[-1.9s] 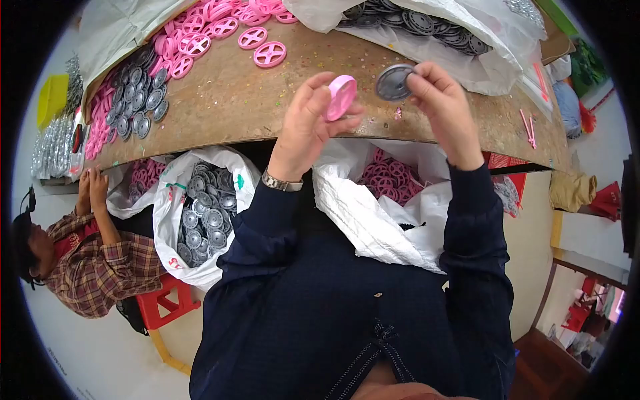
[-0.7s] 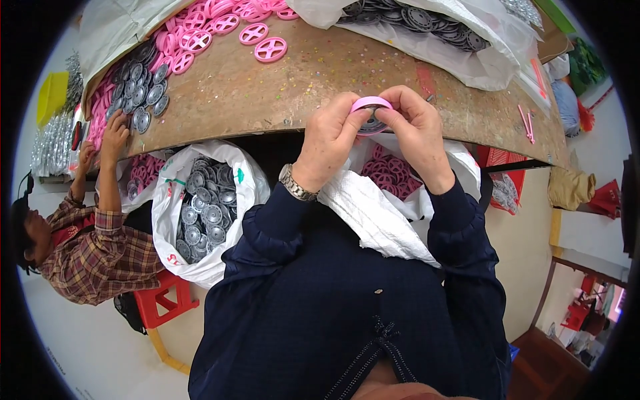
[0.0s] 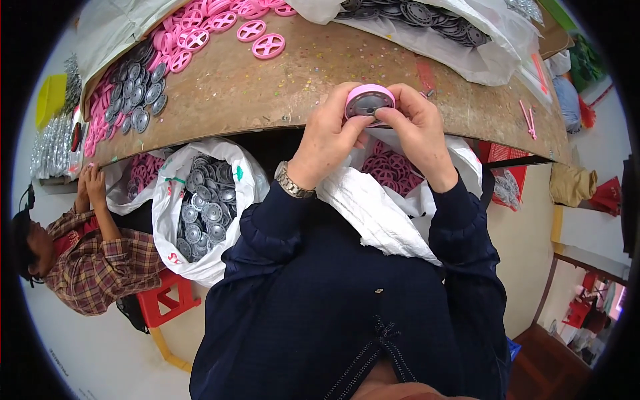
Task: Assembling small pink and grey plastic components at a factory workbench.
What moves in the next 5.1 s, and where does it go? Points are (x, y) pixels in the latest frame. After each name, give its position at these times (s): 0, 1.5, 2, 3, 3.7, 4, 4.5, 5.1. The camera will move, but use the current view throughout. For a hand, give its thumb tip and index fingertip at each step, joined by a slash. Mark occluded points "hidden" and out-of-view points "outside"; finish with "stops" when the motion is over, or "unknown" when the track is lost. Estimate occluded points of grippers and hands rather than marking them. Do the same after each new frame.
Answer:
pink spoked plastic wheel: (268, 46) (316, 67) (330, 65) (323, 72) (344, 78) (359, 88) (362, 97) (366, 97)
grey plastic hub disc: hidden hidden hidden (421, 23) (373, 71) (359, 90) (362, 106) (366, 101)
left hand: (367, 118)/(366, 93) (326, 82)/(304, 52) (322, 72)/(325, 60) (292, 67)/(326, 66) (313, 67)/(348, 70) (331, 74)/(362, 79) (355, 97)/(359, 92) (362, 113)/(361, 80)
right hand: (379, 113)/(377, 101) (413, 14)/(431, 12) (404, 16)/(427, 9) (420, 20)/(428, 17) (388, 64)/(388, 65) (372, 81)/(377, 73) (372, 100)/(367, 89) (371, 106)/(368, 92)

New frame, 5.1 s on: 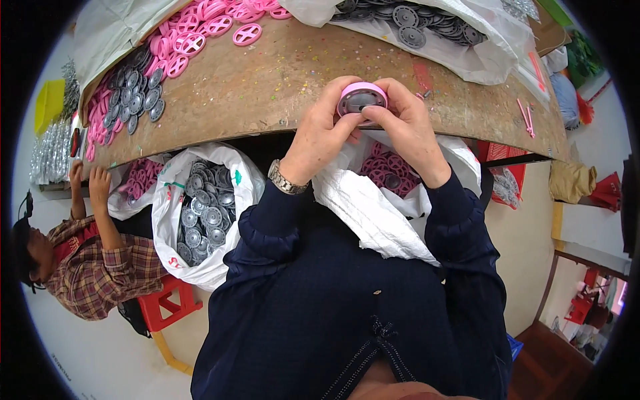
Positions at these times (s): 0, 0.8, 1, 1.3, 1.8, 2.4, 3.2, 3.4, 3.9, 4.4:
pink spoked plastic wheel: (362, 100) (391, 146) (394, 182) hidden hidden hidden hidden hidden hidden hidden
grey plastic hub disc: (362, 104) (390, 148) hidden hidden hidden hidden hidden hidden hidden hidden
pink spoked plastic wheel: (247, 34) (247, 34) (247, 34) (248, 33) (284, 46) (344, 79) (345, 87) (352, 93) (343, 93) (357, 99)
grey plastic hub disc: (411, 37) (411, 37) (411, 37) (411, 37) (411, 37) (358, 68) (351, 89) (359, 98) (378, 93) (374, 99)
left hand: (359, 116)/(356, 83) (352, 110)/(351, 70) (288, 44)/(266, 28) (262, 33)/(240, 25) (295, 51)/(272, 29) (317, 69)/(352, 69) (352, 97)/(360, 89) (357, 104)/(365, 96) (329, 104)/(341, 72) (362, 118)/(353, 83)
right hand: (367, 109)/(365, 94) (398, 144)/(394, 136) (415, 167)/(415, 155) (422, 95)/(419, 87) (406, 40)/(426, 33) (389, 77)/(376, 67) (370, 95)/(372, 77) (372, 97)/(375, 90) (399, 84)/(388, 85) (389, 88)/(387, 90)

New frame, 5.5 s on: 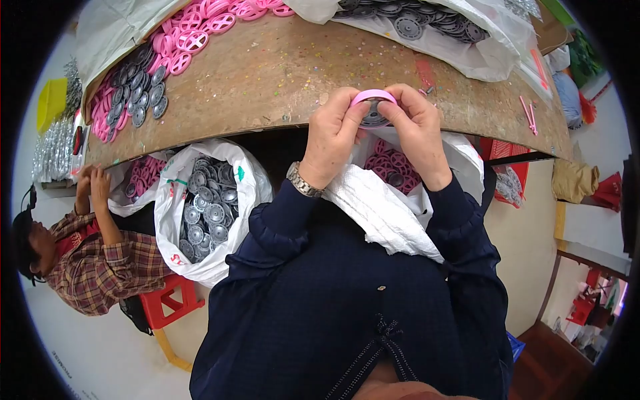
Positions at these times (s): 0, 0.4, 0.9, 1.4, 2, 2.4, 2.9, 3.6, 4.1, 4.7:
pink spoked plastic wheel: (374, 102) (372, 105) (394, 131) hidden hidden hidden hidden hidden hidden hidden
grey plastic hub disc: (374, 113) (372, 109) (393, 133) hidden hidden hidden hidden hidden hidden hidden
bunch of pink spoked wheels: hidden hidden hidden hidden outside (271, 5) (283, 32) (272, 46) (280, 50) (281, 54)
left hand: (366, 108)/(366, 101) (368, 118)/(365, 92) (354, 107)/(353, 82) (276, 14)/outside outside outside (293, 9)/(288, 8) (286, 47)/(281, 42) (298, 18)/(289, 2) (301, 35)/(303, 15)
right hand: (381, 106)/(378, 100) (375, 112)/(372, 98) (400, 135)/(397, 122) (396, 174)/(388, 156) (385, 186)/(380, 170) (379, 185)/(374, 171) (381, 186)/(377, 175) (384, 186)/(377, 179) stops

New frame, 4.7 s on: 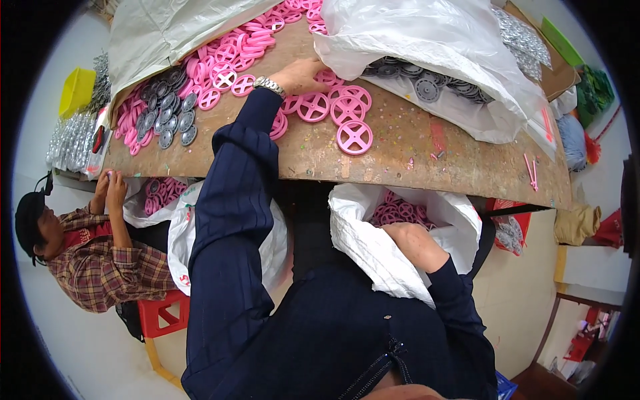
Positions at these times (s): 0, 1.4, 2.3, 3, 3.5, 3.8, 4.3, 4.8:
pink spoked plastic wheel: (354, 137) (353, 166) (369, 158) (376, 157) (387, 168) (384, 163) (383, 170) (394, 177)
grey plastic hub disc: hidden (426, 86) (391, 156) (384, 166) (387, 172) (384, 169) (384, 173) (393, 183)
left hand: (329, 86)/(332, 65) (369, 189)/(347, 131) (373, 175)/(375, 122) (376, 168)/(376, 147) (385, 181)/(385, 157) (379, 178)/(380, 154) (376, 174)/(379, 159) (390, 194)/(389, 171)
right hand: (387, 238)/(382, 233) (425, 94)/(429, 83) (402, 152)/(399, 155) (394, 164)/(401, 154) (397, 171)/(398, 155) (393, 174)/(393, 159) (392, 174)/(391, 167) (398, 176)/(394, 171)

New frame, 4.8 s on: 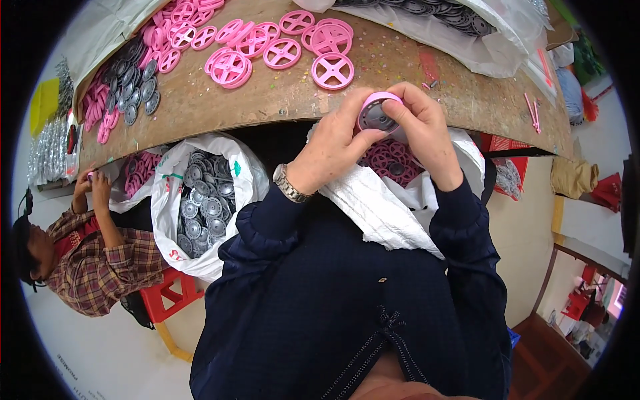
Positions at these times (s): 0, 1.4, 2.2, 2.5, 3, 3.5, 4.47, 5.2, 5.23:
pink spoked plastic wheel: (332, 71) (370, 92) (338, 76) (340, 77) (350, 77) (368, 91) (374, 101) (376, 105) (375, 106)
grey plastic hub disc: hidden hidden hidden hidden (397, 49) (384, 78) (374, 105) stops
left hand: (376, 128)/(373, 103) (373, 110)/(360, 58) (334, 78)/(335, 62) (335, 79)/(337, 68) (339, 78)/(352, 69) (357, 89)/(369, 81) (366, 111)/(373, 96) (371, 113)/(370, 98) (371, 115)/(370, 98)
right hand: (384, 107)/(379, 102) (380, 93)/(378, 79) (417, 16)/(419, 3) (414, 10)/outside (420, 53)/(406, 44) (403, 76)/(393, 68) (386, 102)/(385, 87) (382, 107)/(379, 100) (382, 107)/(379, 100)

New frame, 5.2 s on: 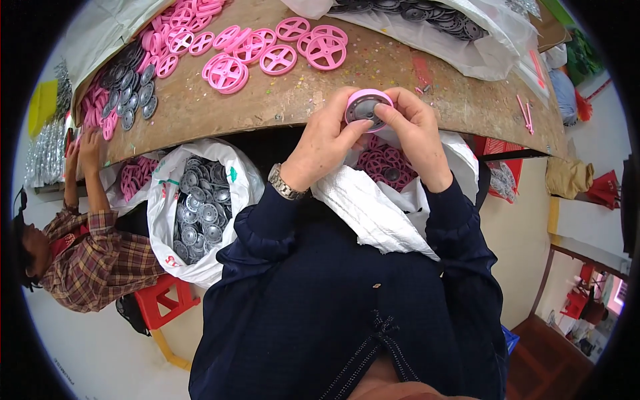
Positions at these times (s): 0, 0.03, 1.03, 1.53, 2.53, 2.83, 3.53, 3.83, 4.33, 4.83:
pink spoked plastic wheel: (369, 109) (368, 110) (405, 153) hidden hidden hidden hidden hidden hidden hidden
grey plastic hub disc: (369, 112) (368, 113) (404, 156) hidden hidden hidden hidden hidden hidden hidden
pink spoked plastic wheel: (326, 53) (326, 53) (326, 53) (329, 56) (330, 71) (331, 70) (362, 91) (358, 91) (358, 92) (369, 100)
grey plastic hub disc: hidden hidden hidden hidden (419, 22) (397, 44) (370, 78) (369, 81) (361, 97) (370, 111)
left hand: (364, 117)/(364, 102) (364, 119)/(364, 102) (351, 76)/(335, 47) (335, 57)/(319, 39) (319, 65)/(321, 63) (319, 62)/(322, 61) (343, 97)/(347, 71) (360, 105)/(365, 86) (354, 97)/(360, 87) (363, 110)/(366, 98)
right hand: (376, 112)/(373, 105) (376, 112)/(372, 104) (408, 157)/(406, 141) (414, 121)/(410, 109) (426, 19)/(428, 15) (412, 43)/(413, 41) (388, 82)/(385, 84) (389, 79)/(390, 84) (379, 96)/(376, 86) (381, 105)/(379, 96)

